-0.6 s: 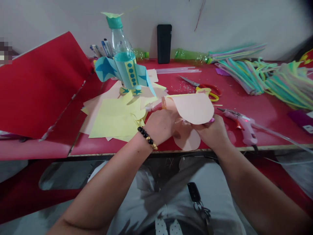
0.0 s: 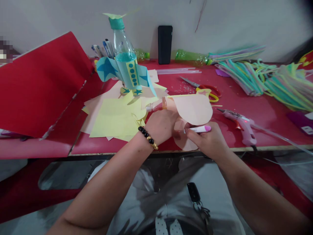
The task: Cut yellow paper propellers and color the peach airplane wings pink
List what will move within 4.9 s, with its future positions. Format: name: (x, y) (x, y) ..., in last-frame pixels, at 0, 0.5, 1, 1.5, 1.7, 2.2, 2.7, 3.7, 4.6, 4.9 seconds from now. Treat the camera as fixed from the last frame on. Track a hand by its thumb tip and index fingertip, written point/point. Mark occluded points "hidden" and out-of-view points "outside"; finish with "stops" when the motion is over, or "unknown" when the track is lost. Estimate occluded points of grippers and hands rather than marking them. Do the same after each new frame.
white and pink marker: (198, 130) (211, 120) (206, 118) (210, 120) (211, 122) (204, 125) (195, 125) (213, 117) (209, 120) (220, 125)
left hand: (180, 129)/(178, 120) (180, 137)/(175, 122) (179, 136)/(179, 119) (180, 136)/(177, 121) (180, 136)/(175, 120) (179, 136)/(176, 120) (179, 133)/(176, 121) (178, 137)/(176, 119) (182, 128)/(177, 120) (183, 134)/(176, 122)
right hand: (187, 130)/(190, 138) (196, 121)/(200, 122) (192, 118)/(197, 123) (195, 122)/(202, 126) (195, 125)/(198, 126) (194, 125)/(197, 128) (186, 123)/(186, 120) (199, 118)/(205, 122) (202, 121)/(200, 119) (205, 123)/(205, 122)

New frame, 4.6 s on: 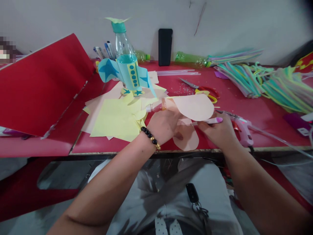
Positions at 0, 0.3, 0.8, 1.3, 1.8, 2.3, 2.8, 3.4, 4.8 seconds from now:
white and pink marker: (207, 121) (218, 126) (211, 130) (209, 130) (204, 133) (199, 139) (200, 135) (200, 135) (212, 133)
left hand: (181, 128)/(176, 121) (182, 134)/(175, 123) (182, 137)/(178, 121) (181, 136)/(178, 120) (180, 136)/(179, 119) (180, 135)/(177, 120) (178, 135)/(175, 123) (178, 137)/(174, 126) (179, 140)/(171, 125)
right hand: (200, 121)/(198, 120) (204, 124)/(204, 123) (200, 129)/(200, 127) (199, 130)/(198, 127) (195, 132)/(194, 130) (189, 138)/(187, 137) (190, 134)/(189, 132) (188, 134)/(187, 134) (201, 133)/(200, 134)

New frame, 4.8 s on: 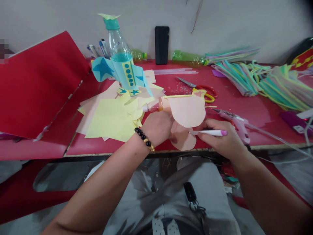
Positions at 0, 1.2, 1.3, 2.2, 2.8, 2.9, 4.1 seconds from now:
white and pink marker: (208, 133) (201, 127) (201, 127) (199, 129) (196, 134) (196, 135) (200, 132)
left hand: (176, 140)/(168, 125) (176, 135)/(173, 122) (176, 134)/(174, 120) (175, 137)/(172, 121) (176, 136)/(173, 120) (176, 136)/(172, 121) (176, 137)/(170, 123)
right hand: (198, 133)/(197, 133) (190, 126)/(189, 123) (190, 126)/(189, 122) (192, 127)/(191, 127) (189, 134)/(187, 133) (188, 134)/(187, 133) (191, 129)/(188, 127)

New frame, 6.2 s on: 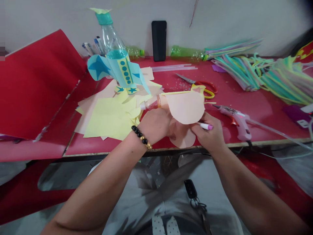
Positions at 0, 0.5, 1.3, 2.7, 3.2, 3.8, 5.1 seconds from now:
white and pink marker: (202, 125) (204, 129) (207, 129) (202, 128) (208, 128) (206, 127) (207, 125)
right hand: (192, 124)/(189, 120) (193, 126)/(192, 125) (198, 127)/(196, 129) (194, 127)/(193, 129) (202, 127)/(200, 129) (196, 127)/(194, 127) (197, 124)/(194, 125)

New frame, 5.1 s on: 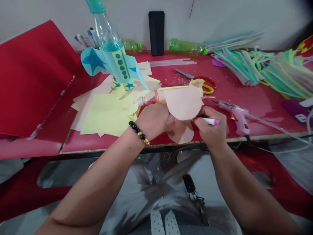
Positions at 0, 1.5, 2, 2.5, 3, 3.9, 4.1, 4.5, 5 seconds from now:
white and pink marker: (205, 120) (195, 123) (198, 122) (193, 127) (195, 128) (193, 129) (202, 123) (196, 126) (202, 123)
left hand: (176, 130)/(166, 118) (173, 129)/(168, 117) (172, 131)/(166, 118) (172, 132)/(166, 118) (172, 134)/(168, 116) (172, 133)/(167, 118) (171, 135)/(166, 120) (172, 135)/(167, 118) (172, 133)/(165, 120)
right hand: (196, 120)/(193, 120) (187, 123)/(185, 124) (189, 122)/(187, 122) (187, 126)/(184, 126) (186, 127)/(184, 127) (186, 128)/(184, 128) (193, 122)/(191, 122) (189, 125)/(187, 126) (194, 123)/(193, 124)

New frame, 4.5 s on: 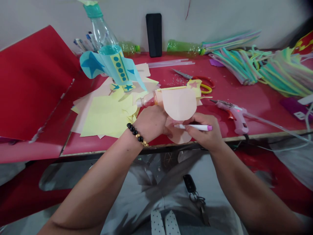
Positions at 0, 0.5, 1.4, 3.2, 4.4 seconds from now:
white and pink marker: (194, 127) (200, 123) (202, 122) (199, 124) (203, 122)
right hand: (187, 126)/(185, 127) (192, 123)/(191, 124) (192, 120)/(191, 121) (194, 124)/(193, 127) (194, 121)/(192, 120)

